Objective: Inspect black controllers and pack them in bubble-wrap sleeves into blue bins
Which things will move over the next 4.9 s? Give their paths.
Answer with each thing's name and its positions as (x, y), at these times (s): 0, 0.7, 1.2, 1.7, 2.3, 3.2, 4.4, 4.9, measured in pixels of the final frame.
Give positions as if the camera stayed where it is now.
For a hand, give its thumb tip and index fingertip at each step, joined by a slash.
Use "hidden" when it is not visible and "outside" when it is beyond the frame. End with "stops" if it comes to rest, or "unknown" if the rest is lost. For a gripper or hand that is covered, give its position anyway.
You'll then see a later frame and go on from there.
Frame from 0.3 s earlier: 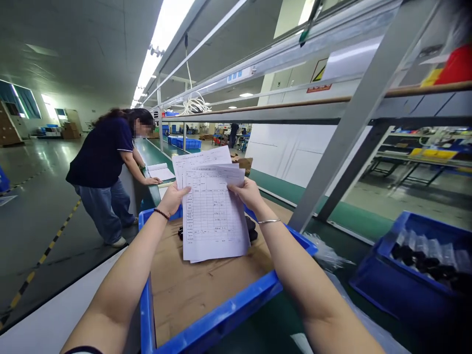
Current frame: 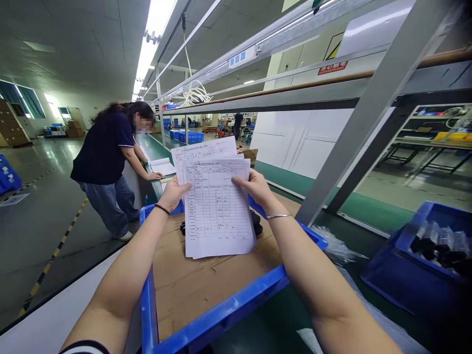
left hand: (195, 184)/(191, 173) (189, 177)/(188, 172) (186, 175)/(183, 170) (186, 177)/(181, 170) (186, 177)/(181, 170) (182, 174)/(179, 169) stops
right hand: (233, 179)/(234, 172) (234, 182)/(236, 173) (234, 184)/(236, 174) (234, 186)/(235, 175) stops

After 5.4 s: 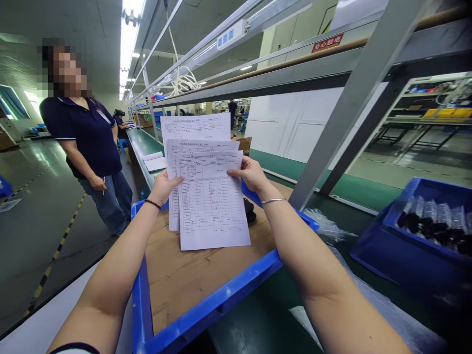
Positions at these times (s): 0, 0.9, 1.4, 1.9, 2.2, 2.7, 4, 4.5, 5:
stack of printed paper forms: (206, 185) (206, 186) (206, 186) (202, 186) (200, 187) (203, 193) stops
right hand: (229, 173)/(231, 161) (230, 169)/(231, 159) (231, 164)/(231, 161) (230, 171)/(234, 163) (233, 161)/(236, 164) (241, 153)/(243, 159) (238, 156)/(241, 162) (236, 159)/(241, 163) (234, 160)/(236, 160)

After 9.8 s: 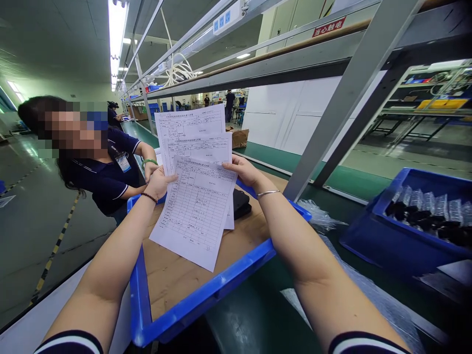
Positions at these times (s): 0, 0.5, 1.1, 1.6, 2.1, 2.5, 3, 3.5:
stack of printed paper forms: (195, 185) (206, 185) (212, 181) (186, 154) stops
left hand: (181, 178)/(178, 166) (183, 172)/(177, 161) (173, 163)/(166, 154) (172, 163)/(166, 154) (173, 166)/(167, 159) (175, 168)/(170, 161) (176, 169)/(172, 163) unknown
right hand: (222, 166)/(217, 161) (227, 171)/(225, 164) (239, 171)/(236, 164) (226, 165)/(231, 167) (224, 190)/(224, 185) stops

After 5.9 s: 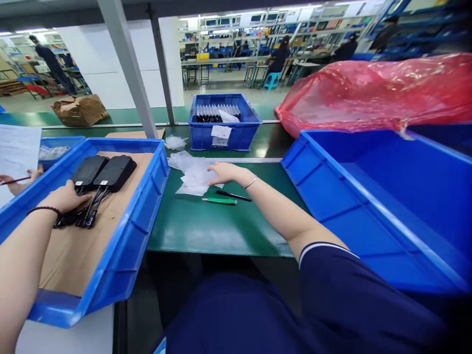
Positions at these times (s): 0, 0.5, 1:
pile of bubble-wrap sleeves: (195, 173) (191, 164) (194, 164)
right hand: (207, 187)/(205, 171) (195, 172)/(199, 168) (212, 198)/(214, 179)

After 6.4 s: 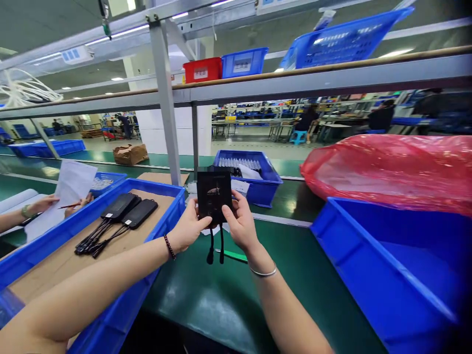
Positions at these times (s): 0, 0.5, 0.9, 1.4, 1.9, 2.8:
black controller with two cables: (215, 196) (222, 213) (220, 212) (219, 214) (211, 207) (200, 200)
left hand: (216, 217)/(205, 203) (222, 233)/(214, 219) (220, 233)/(214, 219) (211, 219)/(215, 219) (201, 208)/(208, 209) (194, 202)/(189, 190)
right hand: (223, 206)/(227, 190) (229, 205)/(235, 192) (222, 210)/(231, 193) (231, 204)/(229, 194) (219, 210)/(220, 195) (198, 220)/(206, 229)

